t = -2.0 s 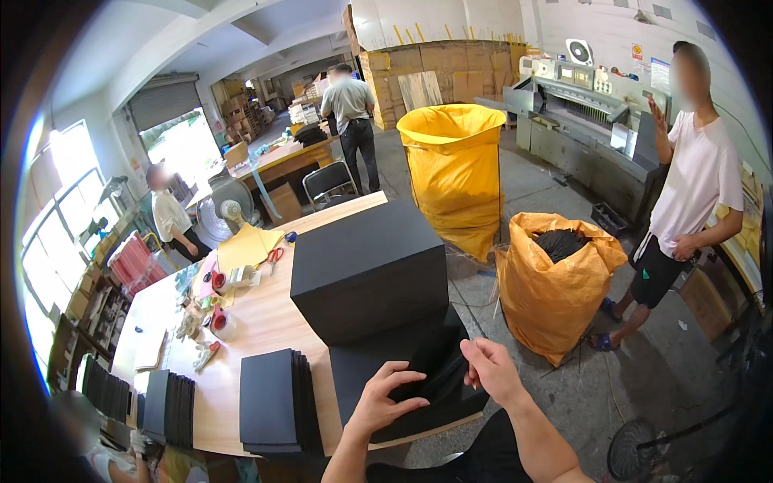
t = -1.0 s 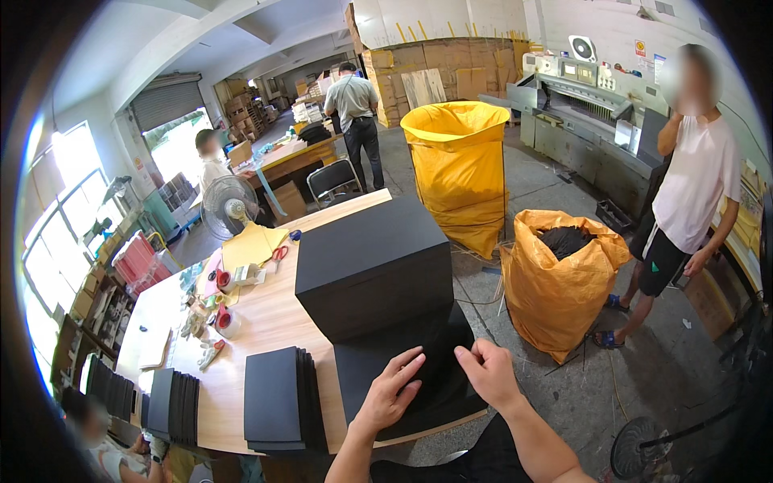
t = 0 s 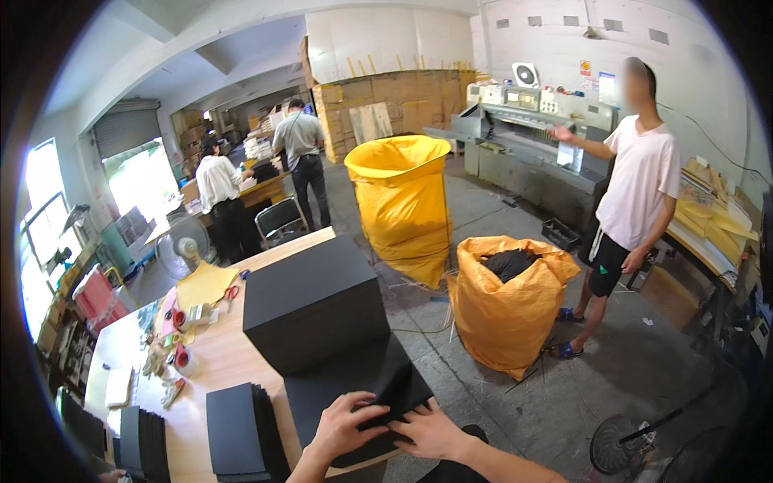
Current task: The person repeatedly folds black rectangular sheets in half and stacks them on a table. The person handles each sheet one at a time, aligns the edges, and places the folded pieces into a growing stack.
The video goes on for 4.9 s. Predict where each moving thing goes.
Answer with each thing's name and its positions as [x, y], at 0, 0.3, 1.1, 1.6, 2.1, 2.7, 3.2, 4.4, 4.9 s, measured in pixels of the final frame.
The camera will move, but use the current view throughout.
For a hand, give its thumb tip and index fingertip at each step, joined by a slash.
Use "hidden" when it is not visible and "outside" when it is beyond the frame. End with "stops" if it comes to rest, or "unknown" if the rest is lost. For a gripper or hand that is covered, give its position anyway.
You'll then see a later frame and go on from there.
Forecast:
bunch of black sheets: [356, 386] [362, 385] [367, 400] [302, 451] [223, 431] [233, 433] stops
bunch of black sheets: hidden hidden hidden [350, 397] [350, 397] [350, 397] [350, 397] [340, 387] [340, 383]
left hand: [385, 428]/[387, 409] [341, 432]/[356, 409] [328, 460]/[327, 451] outside [238, 480]/[234, 468] [239, 469]/[244, 464] [302, 423]/[306, 426] [383, 427]/[375, 407] [371, 413]/[371, 393]
right hand: [396, 443]/[392, 426] [392, 442]/[386, 422] [398, 437]/[393, 424] [403, 437]/[388, 418] [407, 433]/[394, 415] [401, 436]/[392, 414] [435, 398]/[438, 397] [404, 368]/[417, 386] [402, 372]/[417, 389]

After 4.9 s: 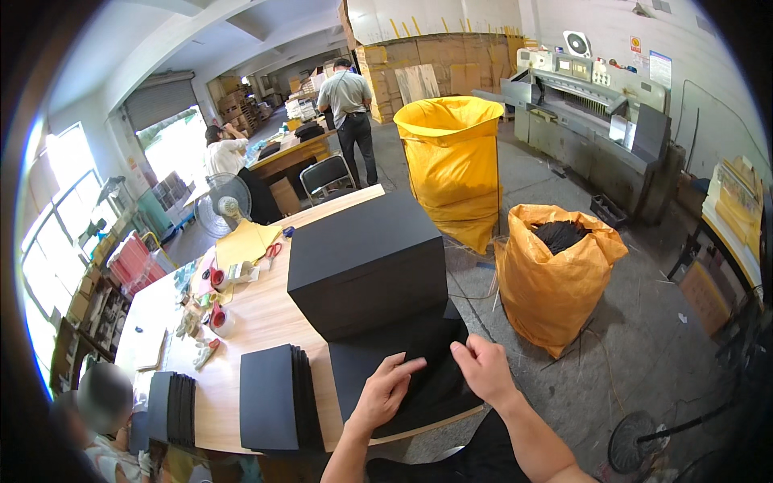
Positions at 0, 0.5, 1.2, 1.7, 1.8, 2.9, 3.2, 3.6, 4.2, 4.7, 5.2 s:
bunch of black sheets: [393, 354] [393, 354] [394, 355] [396, 355] [400, 355] [423, 388] [338, 419] [261, 392] [267, 391] stops
left hand: [417, 385]/[421, 364] [428, 399]/[421, 376] [427, 393]/[426, 371] [429, 396]/[427, 373] [430, 397]/[428, 373] [381, 435]/[385, 425] [304, 477]/[304, 465] [265, 427]/[267, 421] [315, 397]/[318, 400] [417, 384]/[418, 376] [426, 403]/[421, 378]
right hand: [456, 343]/[470, 362] [461, 340]/[470, 359] [458, 344]/[469, 363] [468, 345]/[476, 363] [471, 362]/[482, 370] [441, 412]/[438, 394] [439, 411]/[433, 391] [439, 410]/[432, 388] [486, 372]/[497, 375] [460, 352]/[479, 363] [458, 340]/[470, 359]

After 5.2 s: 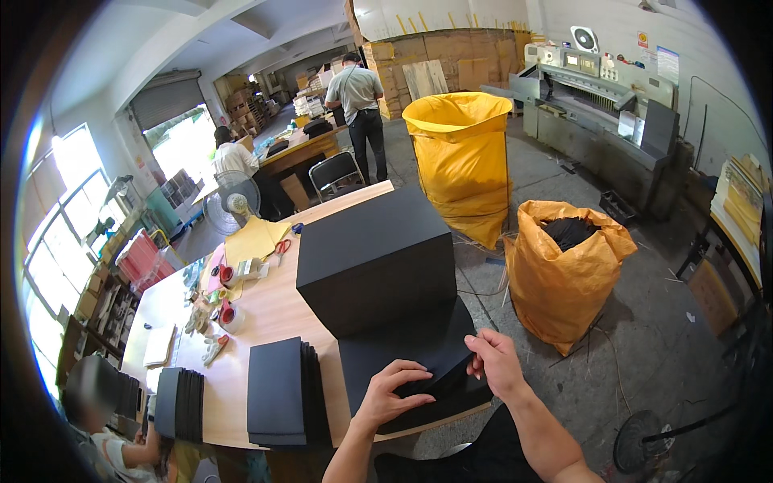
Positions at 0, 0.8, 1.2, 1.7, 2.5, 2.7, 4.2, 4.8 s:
bunch of black sheets: [403, 353] [403, 351] [404, 350] [405, 351] [406, 352] [412, 360] [275, 392] [273, 391]
left hand: [434, 399]/[429, 374] [432, 393]/[430, 370] [436, 395]/[434, 372] [427, 384]/[433, 368] [432, 394]/[433, 371] [421, 406]/[448, 390] [274, 432]/[276, 427] [430, 381]/[432, 372]
right hand: [466, 336]/[478, 355] [468, 337]/[478, 358] [468, 337]/[475, 356] [468, 341]/[476, 357] [464, 381]/[476, 379] [444, 413]/[441, 392] [445, 405]/[442, 382] [491, 373]/[511, 378]

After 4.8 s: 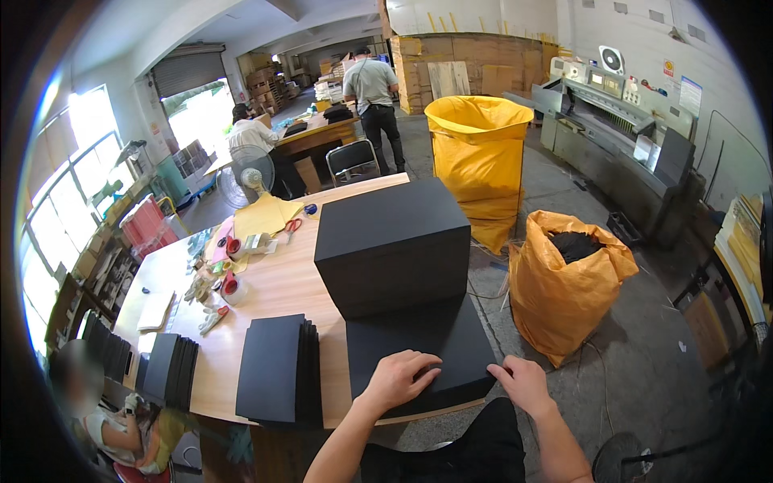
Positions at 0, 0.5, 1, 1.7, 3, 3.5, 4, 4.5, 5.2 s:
bunch of black sheets: [417, 343] [410, 338] [415, 337] [413, 332] [416, 335] [422, 344] [433, 374] [380, 400] [269, 362]
left hand: [433, 369]/[435, 360] [435, 377]/[432, 360] [434, 378]/[433, 355] [433, 371]/[435, 351] [437, 384]/[440, 357] [369, 397]/[382, 377] [380, 420]/[381, 414] [341, 433]/[344, 427] [263, 394]/[271, 390]
right hand: [490, 368]/[508, 376] [471, 334]/[483, 353] [473, 334]/[483, 353] [470, 336]/[479, 354] [477, 359]/[486, 366] [439, 405]/[441, 385] [451, 400]/[449, 379] [450, 399]/[451, 376] [447, 398]/[450, 373]

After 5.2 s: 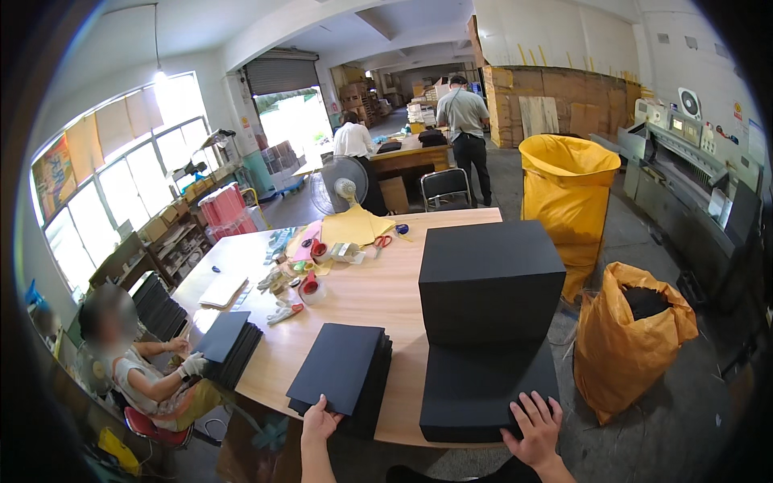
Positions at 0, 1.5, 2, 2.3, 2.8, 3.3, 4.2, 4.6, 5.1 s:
bunch of black sheets: [486, 385] [489, 371] [490, 371] [491, 367] [490, 370] [493, 368] [498, 370] [504, 379] [504, 407]
left hand: [321, 394]/[329, 392] [502, 420]/[506, 397] [498, 418]/[500, 397] [499, 403]/[504, 384] [499, 421]/[501, 396] [502, 418]/[508, 394] [500, 420]/[510, 394] [424, 414]/[442, 400] [433, 436]/[437, 431]
right hand: [504, 432]/[514, 408] [547, 373]/[551, 392] [552, 370]/[549, 393] [542, 374]/[550, 395] [547, 373]/[550, 393] [545, 374]/[549, 393] [523, 418]/[531, 414] [498, 438]/[502, 418] [507, 438]/[507, 423]

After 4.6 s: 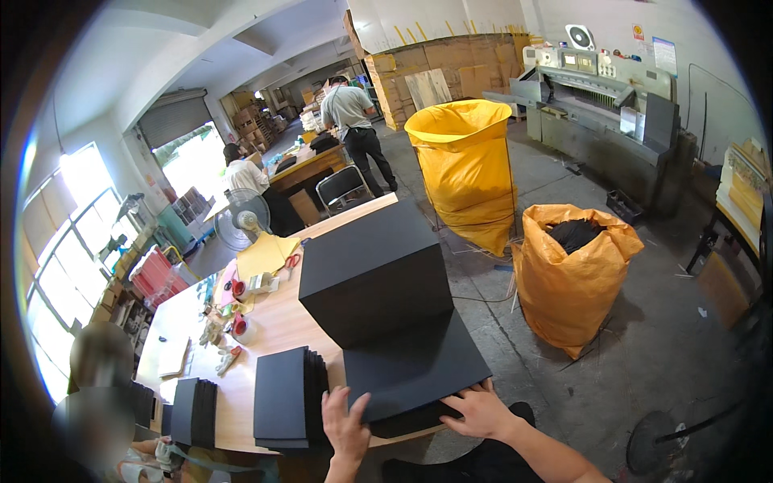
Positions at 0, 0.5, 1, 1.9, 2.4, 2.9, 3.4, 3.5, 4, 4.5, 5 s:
bunch of black sheets: [413, 366] [427, 390] [265, 397] [288, 396] stops
left hand: [363, 416]/[372, 399] [385, 433]/[390, 426] [278, 447]/[277, 435] [299, 408]/[307, 419] [429, 392]/[425, 391] [424, 385]/[422, 383] [434, 404]/[426, 383] [434, 405]/[425, 385] [432, 400]/[429, 377] [427, 390]/[428, 375] [435, 400]/[431, 374]
right hand: [444, 418]/[441, 399] [458, 415]/[450, 401] [525, 394]/[529, 383] [532, 451]/[532, 455] [537, 399]/[544, 406] [469, 362]/[488, 374] [462, 348]/[474, 365] stops

